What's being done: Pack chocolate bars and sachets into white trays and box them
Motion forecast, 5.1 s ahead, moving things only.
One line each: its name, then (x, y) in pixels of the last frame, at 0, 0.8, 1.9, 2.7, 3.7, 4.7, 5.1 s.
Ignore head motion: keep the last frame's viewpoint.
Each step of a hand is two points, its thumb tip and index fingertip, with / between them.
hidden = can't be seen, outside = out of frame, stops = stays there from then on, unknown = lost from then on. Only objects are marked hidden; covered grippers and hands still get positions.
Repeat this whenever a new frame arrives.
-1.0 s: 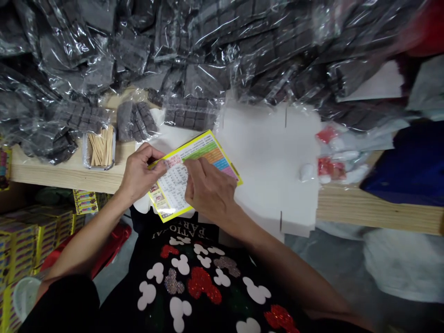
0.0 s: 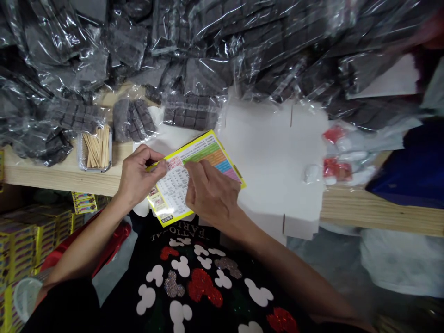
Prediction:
left hand: (164, 163)/(163, 165) (161, 165)/(163, 164) (157, 165)/(158, 167) (150, 162)/(149, 162) (157, 166)/(154, 162) (150, 150)/(149, 155) (149, 145)/(142, 150)

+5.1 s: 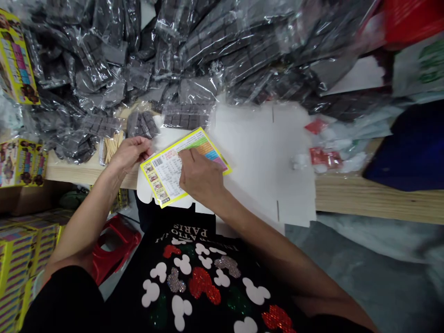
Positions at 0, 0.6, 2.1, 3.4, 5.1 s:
yellow printed snack box: (183, 166) (188, 170) (178, 157) (177, 146) (178, 140)
left hand: (154, 143)/(149, 148) (156, 174)/(147, 165) (148, 175)/(143, 157) (133, 108)/(112, 96) (111, 106)/(104, 93)
right hand: (187, 165)/(180, 162) (225, 138)/(221, 132) (195, 179)/(184, 164) (214, 149)/(199, 139) (356, 132)/(365, 119)

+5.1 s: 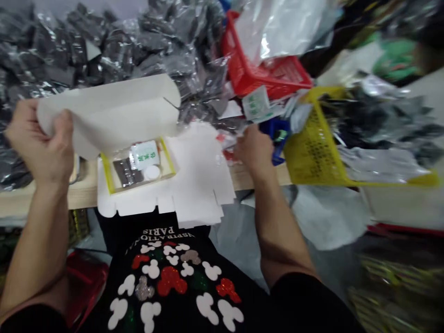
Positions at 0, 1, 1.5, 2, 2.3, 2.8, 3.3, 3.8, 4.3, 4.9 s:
yellow printed snack box: (133, 153) (132, 158) (140, 176) (133, 174) (123, 158) (123, 155) (124, 156) (125, 158) (121, 160) (126, 157)
left hand: (62, 123)/(54, 110) (78, 127)/(83, 131) (117, 199)/(113, 171) (107, 190)/(89, 167) (96, 158)/(89, 156) (100, 157)/(92, 155) (101, 157)/(94, 156) (76, 155)/(80, 161) (75, 156)/(92, 153) (102, 171)/(111, 162)
right hand: (237, 143)/(239, 135) (168, 135)/(163, 138) (178, 179)/(160, 153) (170, 164)/(160, 158) (160, 139)/(165, 144) (161, 134)/(160, 139) (159, 145)/(157, 143) (159, 158)/(154, 146) (156, 158)/(142, 142) (158, 156)/(137, 152)

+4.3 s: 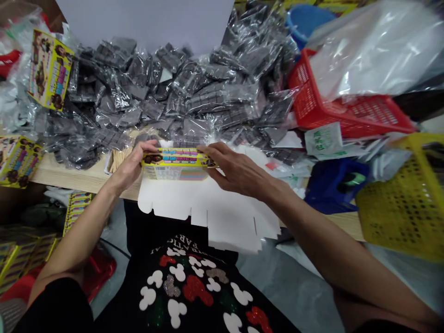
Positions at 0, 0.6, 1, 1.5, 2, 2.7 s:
left hand: (146, 149)/(154, 150) (160, 166)/(170, 160) (157, 170)/(170, 167) (155, 177)/(160, 175) (170, 162)/(162, 157) (163, 178)/(165, 150)
right hand: (208, 166)/(197, 150) (210, 165)/(191, 157) (215, 168)/(190, 165) (212, 172)/(195, 169) (194, 149)/(191, 148) (204, 167)/(189, 145)

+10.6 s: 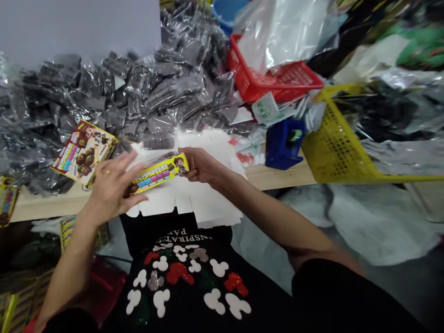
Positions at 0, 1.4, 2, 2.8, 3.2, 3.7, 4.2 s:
yellow printed snack box: (158, 172) (151, 154) (149, 152) (142, 156) stops
left hand: (141, 196)/(134, 166) (153, 156)/(151, 146) (155, 148)/(149, 142) (155, 162)/(153, 150) (153, 162)/(152, 150) (153, 164)/(153, 151) (151, 160)/(153, 148)

